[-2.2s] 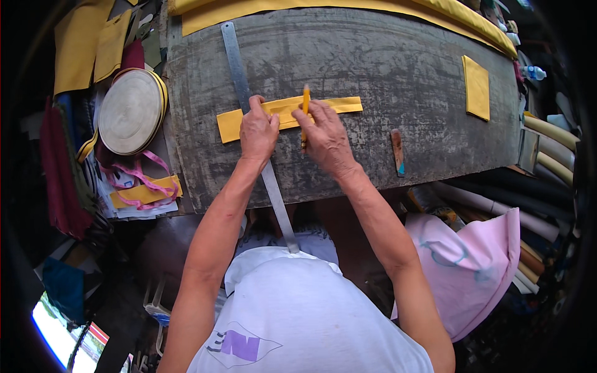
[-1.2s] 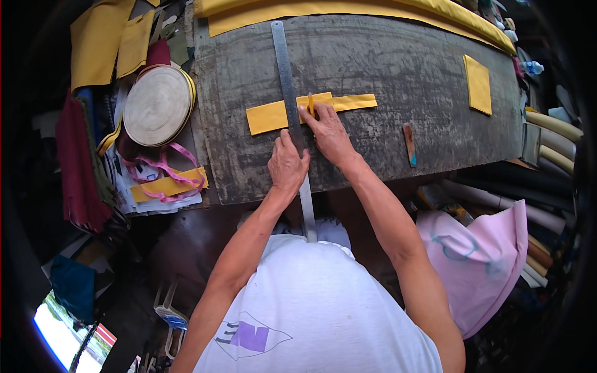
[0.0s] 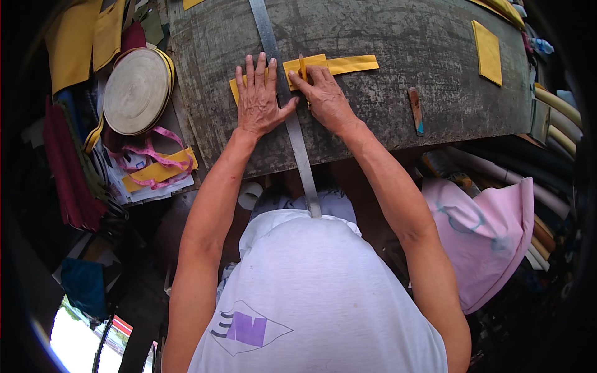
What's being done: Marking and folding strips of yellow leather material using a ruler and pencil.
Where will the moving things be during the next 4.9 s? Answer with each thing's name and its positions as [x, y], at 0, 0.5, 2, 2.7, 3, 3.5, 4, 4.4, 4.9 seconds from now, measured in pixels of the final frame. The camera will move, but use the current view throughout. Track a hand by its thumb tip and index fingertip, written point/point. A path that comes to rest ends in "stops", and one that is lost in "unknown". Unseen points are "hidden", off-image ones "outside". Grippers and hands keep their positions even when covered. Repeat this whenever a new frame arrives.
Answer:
yellow pencil: [304, 76] [304, 79] [432, 65] [442, 51] stops
knife with teal tip: [416, 111] [416, 111] [416, 111] [363, 82] [307, 70] [302, 68] [300, 69] [302, 86] [303, 105]
left hand: [297, 98]/[275, 58] [287, 94]/[275, 60] [286, 96]/[276, 60] [290, 94]/[281, 61] [290, 93]/[284, 61] [293, 91]/[286, 63] [295, 93]/[288, 62] [297, 94]/[289, 62] [295, 94]/[294, 61]
right hand: [310, 93]/[295, 72] [313, 92]/[294, 71] [427, 77]/[438, 69] [355, 68]/[354, 69] [301, 63]/[300, 55] [297, 62]/[297, 58] [295, 63]/[295, 60] [299, 80]/[298, 73] [304, 100]/[303, 91]

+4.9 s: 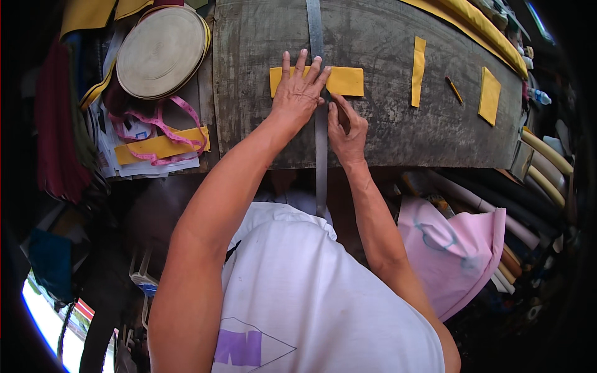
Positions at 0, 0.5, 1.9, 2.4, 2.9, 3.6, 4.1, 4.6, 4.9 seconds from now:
knife with teal tip: [339, 112] [355, 88] [342, 125] [347, 85] [342, 81] [348, 88] [342, 90] [342, 84] [340, 125]
right hand: [335, 107]/[335, 99] [351, 82]/[350, 74] [337, 121]/[337, 110] [339, 78]/[338, 71] [334, 76]/[334, 72] [342, 81]/[342, 73] [337, 82]/[337, 75] [334, 76]/[334, 74] [333, 113]/[335, 106]

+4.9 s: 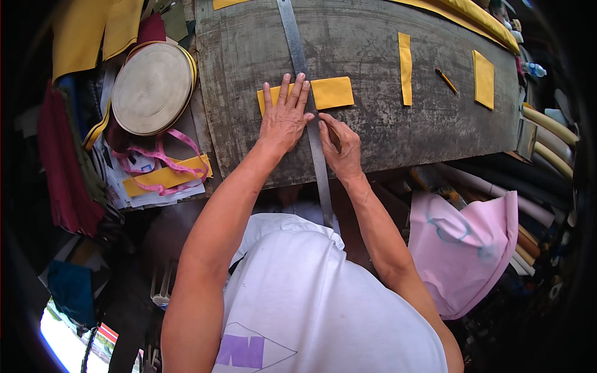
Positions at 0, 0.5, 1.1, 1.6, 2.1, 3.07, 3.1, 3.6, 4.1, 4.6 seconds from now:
knife with teal tip: [332, 134] [334, 98] [325, 104] [322, 91] [325, 106] [326, 106] [325, 106] [325, 101] [323, 95] [338, 118]
right hand: [323, 124]/[324, 117] [326, 95]/[326, 85] [319, 100]/[319, 89] [313, 85]/[313, 80] [318, 105]/[318, 99] [320, 101]/[321, 88] [320, 102]/[321, 88] [317, 93]/[317, 84] [317, 92]/[316, 85] [328, 113]/[329, 101]

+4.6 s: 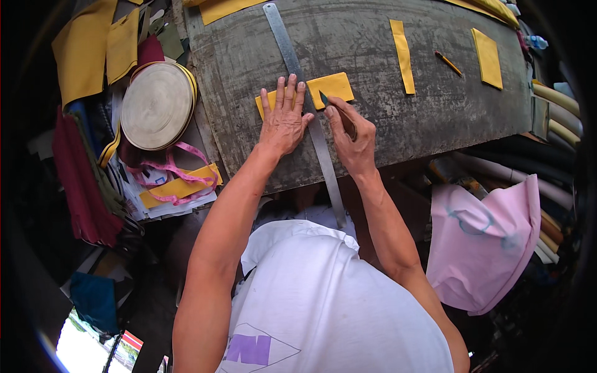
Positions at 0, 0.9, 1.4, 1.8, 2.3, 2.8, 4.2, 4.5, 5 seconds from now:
long steel ruler: [310, 113] [310, 113] [310, 113] [310, 113] [310, 113] [310, 113] [306, 110] [322, 102] [370, 77]
knife with teal tip: [340, 115] [321, 91] [336, 120] [327, 98] [321, 93] [336, 121] hidden hidden hidden
right hand: [328, 110]/[328, 99] [314, 86]/[313, 81] [325, 117]/[324, 108] [319, 96]/[319, 87] [313, 88]/[314, 81] [324, 118]/[324, 109] [337, 184]/[347, 158] [355, 188]/[365, 168] [417, 136]/[423, 120]

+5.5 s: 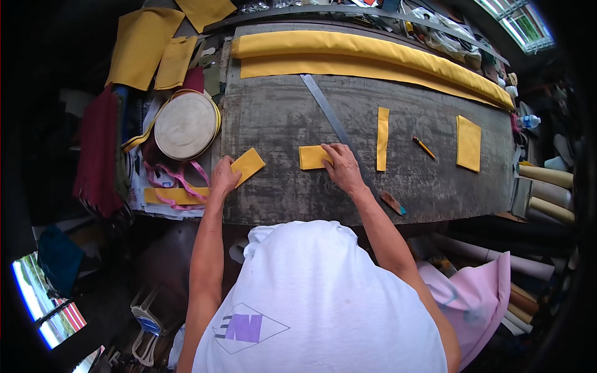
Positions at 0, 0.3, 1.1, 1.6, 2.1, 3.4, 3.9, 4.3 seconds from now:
folded yellow leather piece: [316, 157] [316, 157] [293, 190] [296, 192] [301, 192] [323, 187] [330, 184] [334, 180]
left hand: [241, 171]/[235, 161] [271, 179]/[261, 162] [293, 184]/[299, 176] [296, 185]/[301, 179] [297, 185]/[299, 184] [250, 168]/[245, 153] [236, 184]/[227, 172] [218, 197]/[206, 188]
right hand: [329, 161]/[329, 145] [319, 160]/[320, 146] [298, 198]/[303, 181] [301, 197]/[304, 183] [308, 193]/[307, 182] [331, 191]/[327, 180] [334, 184]/[336, 177] [337, 180]/[340, 173]

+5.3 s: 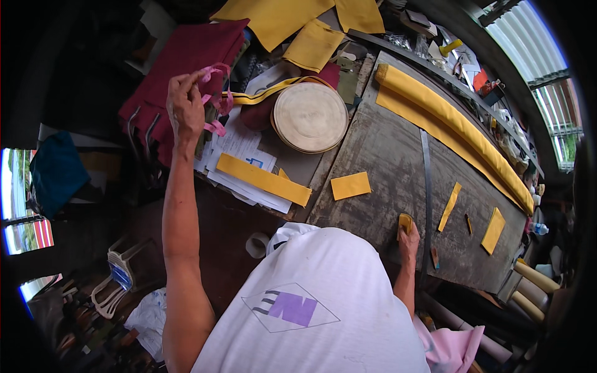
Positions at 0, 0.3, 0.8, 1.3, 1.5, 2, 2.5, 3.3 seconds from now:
narrow yellow strip: [450, 207] [450, 207] [450, 207] [450, 207] [450, 207] [450, 207] [450, 207] [428, 201]
folded yellow leather piece: [405, 225] [404, 225] [405, 226] [403, 225] [400, 221] [368, 225] [358, 219] [361, 219]
pink ribbon: [215, 97] [233, 132] [236, 119] [229, 117] [235, 122] stops
left hand: [195, 89]/[202, 76] [224, 149]/[227, 144] [241, 134]/[229, 119] [233, 132]/[231, 126] [249, 146]/[248, 141] [365, 227]/[366, 216] [356, 214]/[353, 215] [358, 213]/[353, 215]
right hand: [404, 225]/[406, 221] [402, 226]/[404, 221] [403, 227]/[405, 222] [402, 226]/[405, 223] [399, 226]/[402, 220] [364, 232]/[363, 226] [410, 225]/[411, 222] [424, 202]/[426, 198]

